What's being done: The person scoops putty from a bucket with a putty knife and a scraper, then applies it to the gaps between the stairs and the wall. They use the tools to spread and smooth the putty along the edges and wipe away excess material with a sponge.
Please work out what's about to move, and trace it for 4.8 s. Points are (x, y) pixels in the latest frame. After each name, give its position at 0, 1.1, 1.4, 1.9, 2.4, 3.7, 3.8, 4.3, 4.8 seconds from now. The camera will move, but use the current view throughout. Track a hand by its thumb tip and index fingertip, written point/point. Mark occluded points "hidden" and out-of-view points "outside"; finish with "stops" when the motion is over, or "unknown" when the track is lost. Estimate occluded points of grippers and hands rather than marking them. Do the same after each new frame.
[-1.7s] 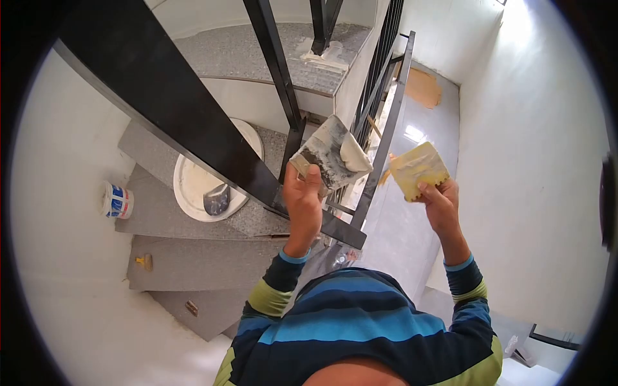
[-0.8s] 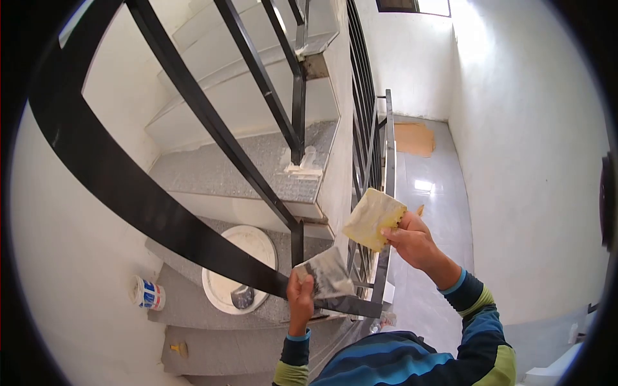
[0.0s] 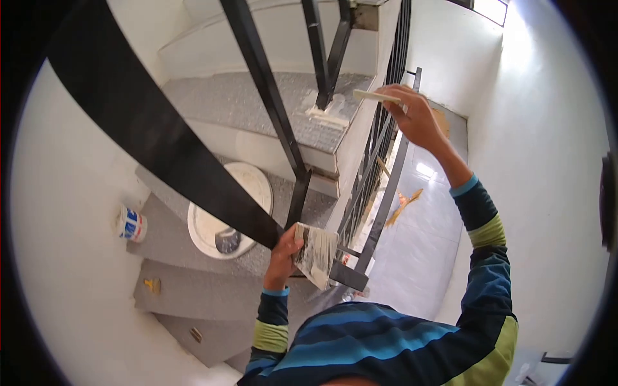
yellow plastic scraper: (377, 96) (339, 103) (348, 89) (343, 89) (342, 100) (351, 94) (349, 100) stops
right hand: (387, 99)/(378, 90) (361, 97)/(345, 101) (373, 81)/(355, 83) (364, 80)/(344, 81) (361, 99)/(357, 98) (373, 88)/(353, 89) (373, 97)/(355, 96) (364, 92)/(350, 93) (369, 90)/(352, 93)

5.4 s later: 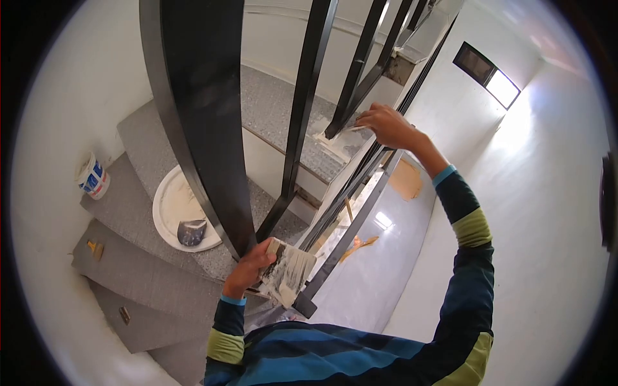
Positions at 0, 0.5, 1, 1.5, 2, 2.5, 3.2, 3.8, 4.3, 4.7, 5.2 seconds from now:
wide metal putty scraper: (286, 272) (285, 272) (286, 272) (285, 272) (287, 271) (288, 270) (288, 271) (287, 271) (287, 265) (291, 255) (284, 261)
yellow plastic scraper: (356, 127) (360, 140) (378, 154) (360, 125) (370, 148) (361, 145) (340, 141) (351, 157) (369, 214) (354, 237) (356, 190)
right hand: (373, 124)/(356, 122) (380, 140)/(364, 137) (395, 157)/(381, 151) (380, 127)/(365, 121) (385, 147)/(371, 141) (377, 148)/(363, 140) (364, 137)/(344, 134) (375, 152)/(356, 149) (377, 220)/(369, 208) (357, 241)/(353, 228) (361, 201)/(359, 185)

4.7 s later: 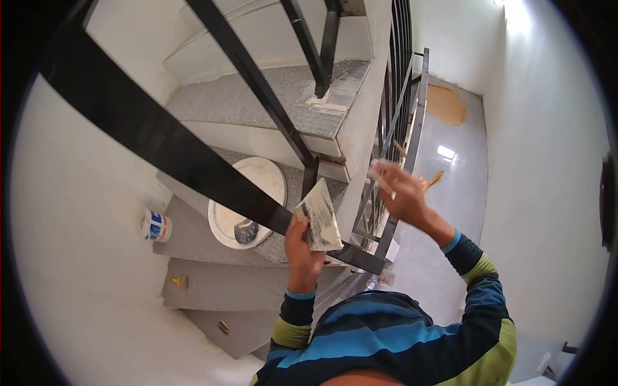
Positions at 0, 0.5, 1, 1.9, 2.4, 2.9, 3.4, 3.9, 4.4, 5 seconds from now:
wide metal putty scraper: (320, 218) (317, 226) (302, 254) (212, 344) (221, 346) (220, 346) (193, 329) (159, 322) (130, 275) (127, 238)
yellow plastic scraper: (380, 180) (354, 134) (346, 232) (233, 223) (287, 178) (248, 209) (225, 226) (188, 261) (155, 263) (158, 257)
left hand: (305, 215)/(313, 199) (302, 223)/(308, 207) (286, 254)/(296, 242) (207, 350)/(205, 343) (216, 353)/(214, 348) (214, 353)/(213, 345) (185, 333)/(186, 326) (151, 324)/(155, 316) (124, 275)/(129, 270) (122, 235)/(128, 231)
right hand: (384, 183)/(374, 171) (364, 142)/(356, 128) (364, 237)/(344, 227) (235, 224)/(226, 217) (288, 187)/(292, 170) (251, 215)/(249, 205) (227, 229)/(226, 222) (188, 265)/(192, 258) (153, 266)/(159, 263) (154, 261)/(159, 261)

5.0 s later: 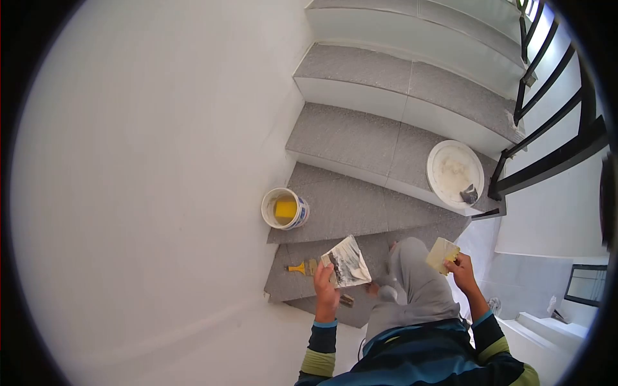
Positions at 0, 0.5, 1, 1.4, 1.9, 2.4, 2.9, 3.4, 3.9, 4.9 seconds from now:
wide metal putty scraper: (347, 263) (382, 200) (424, 194) (436, 198) (351, 171) (293, 164) (292, 150) (308, 152) (366, 130) hidden
yellow plastic scraper: (442, 256) (444, 205) (453, 176) (451, 179) (370, 136) (330, 135) (334, 131) (333, 131) (402, 156) hidden
left hand: (329, 263)/(332, 252) (370, 188)/(375, 186) (419, 178)/(423, 180) (421, 177)/(426, 178) (330, 156)/(337, 154) (280, 153)/(287, 151) (284, 137)/(288, 139) (296, 143)/(300, 141) (357, 127)/(357, 124) (286, 191)/(287, 178)
right hand: (445, 261)/(443, 259) (448, 208)/(449, 210) (451, 188)/(451, 186) (451, 193)/(448, 190) (373, 140)/(369, 130) (334, 139)/(327, 133) (337, 131)/(336, 130) (337, 131)/(336, 131) (405, 159)/(404, 159) (351, 147)/(351, 150)

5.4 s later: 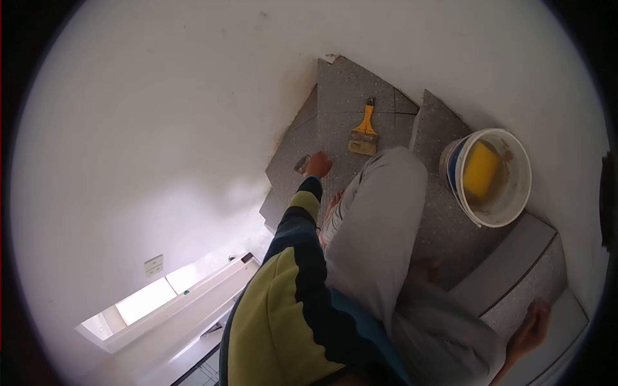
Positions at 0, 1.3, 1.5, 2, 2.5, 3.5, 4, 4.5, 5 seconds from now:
worn brown brush without handle: (302, 164) (302, 164) (302, 164) (307, 163) (295, 142) (562, 300) (565, 319) (567, 306) (556, 321)
left hand: (327, 157)/(326, 157) (277, 156)/(275, 153) (295, 163)/(289, 161) (308, 164)/(299, 155) (294, 136)/(291, 136) (552, 299)/(550, 284) (559, 287)/(558, 266) (547, 282)/(544, 258) (539, 286)/(542, 271)
right hand: (536, 306)/(534, 303) (512, 205)/(513, 187) (530, 201)/(546, 192) (522, 222)/(547, 207) (501, 197)/(533, 194) (564, 313)/(562, 310) (564, 324)/(564, 325) (565, 312)/(565, 313) (563, 324)/(561, 325)

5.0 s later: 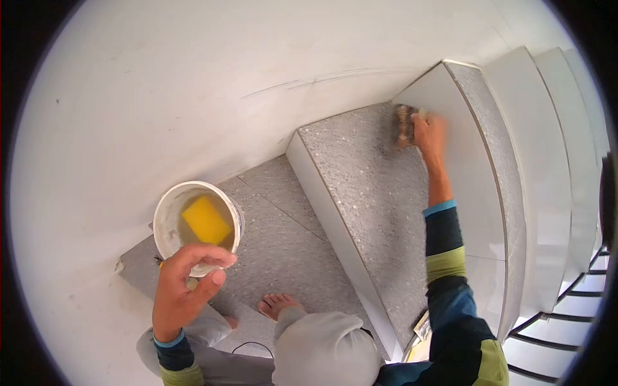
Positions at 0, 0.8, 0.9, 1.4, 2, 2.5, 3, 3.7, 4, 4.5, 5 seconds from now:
worn brown brush without handle: (405, 126) (409, 191) (410, 190) (410, 189) (408, 189) (402, 147) (371, 135) (398, 119) (352, 133) (315, 226) (346, 251)
left hand: (224, 271)/(223, 253) (391, 128)/(400, 116) (389, 116)/(396, 105) (393, 119)/(384, 115) (400, 153)/(400, 125) (309, 279)/(306, 255) (310, 287)/(308, 277) (297, 281)/(296, 273) (299, 278)/(297, 269) (288, 248)/(286, 237) (350, 265)/(344, 250)
right hand: (411, 115)/(412, 117) (420, 187)/(415, 191) (423, 187)/(417, 190) (420, 184)/(414, 187) (420, 187)/(415, 187) (416, 141)/(414, 143) (377, 132)/(378, 134) (405, 128)/(405, 129) (366, 141)/(365, 142) (318, 234)/(320, 230) (471, 332)/(467, 335)

